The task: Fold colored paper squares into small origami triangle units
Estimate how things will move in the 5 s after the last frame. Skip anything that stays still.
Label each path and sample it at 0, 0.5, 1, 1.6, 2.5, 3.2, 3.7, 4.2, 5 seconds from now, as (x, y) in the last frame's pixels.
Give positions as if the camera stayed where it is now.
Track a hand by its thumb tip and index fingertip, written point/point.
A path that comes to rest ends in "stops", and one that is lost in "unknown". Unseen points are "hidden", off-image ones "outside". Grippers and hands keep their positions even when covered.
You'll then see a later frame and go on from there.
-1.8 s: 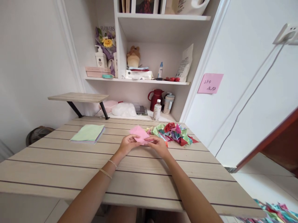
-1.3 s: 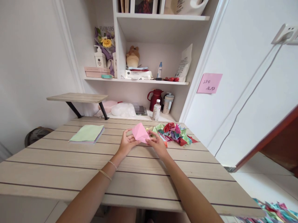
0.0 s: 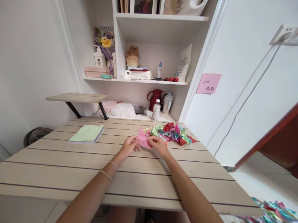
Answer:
pink paper square: (143, 139) (145, 143) (145, 150) (143, 149) (144, 142) (142, 141) (141, 142) (140, 142) (143, 146)
right hand: (148, 140)/(147, 143) (147, 142)/(146, 138) (148, 147)/(145, 147) (149, 147)/(142, 142) (149, 140)/(149, 139) (146, 144)/(144, 137) (146, 142)/(143, 141) (146, 143)/(142, 143) (146, 144)/(143, 146)

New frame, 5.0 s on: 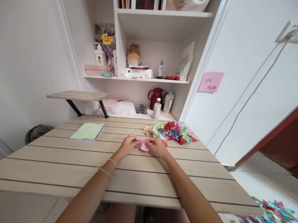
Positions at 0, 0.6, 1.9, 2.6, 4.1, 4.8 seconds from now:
pink paper square: (143, 145) (142, 145) (143, 142) (141, 139) (142, 140) (142, 136)
left hand: (141, 142)/(141, 143) (141, 144)/(140, 143) (141, 141)/(140, 137) (141, 143)/(140, 136) (144, 143)/(142, 136) (142, 141)/(139, 133)
right hand: (146, 142)/(143, 145) (146, 144)/(143, 146) (147, 141)/(145, 135) (145, 142)/(147, 136) (145, 143)/(149, 136) (146, 139)/(151, 132)

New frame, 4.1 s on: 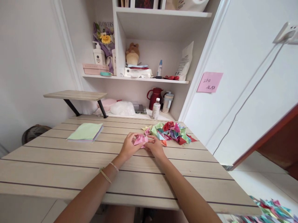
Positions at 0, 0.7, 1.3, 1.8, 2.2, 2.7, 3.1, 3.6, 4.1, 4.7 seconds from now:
left hand: (144, 143)/(141, 136) (142, 141)/(138, 134) (142, 142)/(138, 134) (138, 137)/(138, 133) (136, 136)/(137, 135) (138, 138)/(138, 136) (141, 142)/(139, 137) (140, 141)/(140, 136) (140, 141)/(140, 139) (141, 145)/(142, 140)
right hand: (144, 143)/(148, 136) (146, 139)/(151, 132) (146, 139)/(151, 131) (147, 140)/(150, 129) (147, 140)/(148, 131) (145, 141)/(144, 137) (147, 139)/(145, 140) (145, 141)/(142, 139) (144, 144)/(140, 141) (147, 145)/(144, 142)

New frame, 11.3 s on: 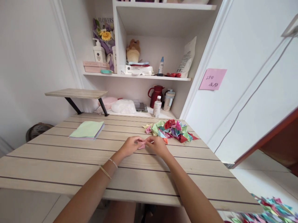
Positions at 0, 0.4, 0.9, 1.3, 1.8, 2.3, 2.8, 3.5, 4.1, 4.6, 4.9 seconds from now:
pink paper square: (142, 145) (141, 145) (141, 146) (141, 145) (142, 140) (140, 139) (141, 141) (146, 129) (158, 128) stops
left hand: (144, 144)/(146, 144) (143, 143)/(145, 145) (142, 144)/(143, 146) (142, 140)/(143, 143) (140, 135)/(140, 134) (142, 138)/(140, 138) (143, 143)/(142, 142) (136, 136)/(133, 128) (98, 135)/(97, 136) (95, 132)/(95, 133) (95, 130)/(93, 131)
right hand: (146, 143)/(144, 144) (147, 144)/(145, 144) (147, 145)/(144, 145) (145, 145)/(144, 146) (147, 142)/(145, 143) (145, 140)/(144, 138) (143, 143)/(144, 141) (153, 135)/(151, 133) (164, 132)/(164, 126) (148, 140)/(146, 135) (146, 142)/(143, 137)

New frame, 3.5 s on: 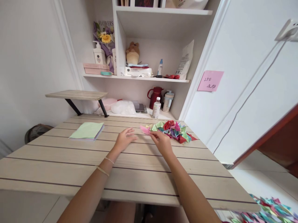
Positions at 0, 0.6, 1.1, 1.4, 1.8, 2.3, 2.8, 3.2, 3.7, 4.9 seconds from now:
pink paper square: (145, 130) (158, 129) stops
light green paper square: (87, 130) (87, 130) (84, 130) (84, 130) (107, 121) (139, 136) (138, 133) stops
left hand: (135, 137)/(133, 129) (98, 136)/(97, 137) (95, 133)/(95, 134) (95, 131)/(93, 132) (117, 130)/(118, 129) (133, 141)/(129, 129) (134, 137)/(130, 135) (136, 138)/(136, 131) (138, 140)/(137, 134) (138, 140)/(135, 129)
right hand: (153, 136)/(151, 134) (163, 132)/(164, 127) (148, 141)/(145, 136) (146, 142)/(143, 138) (141, 148)/(143, 133) (144, 141)/(144, 143) (147, 136)/(151, 130) (141, 140)/(139, 133) (144, 137)/(144, 136) (140, 142)/(140, 138)

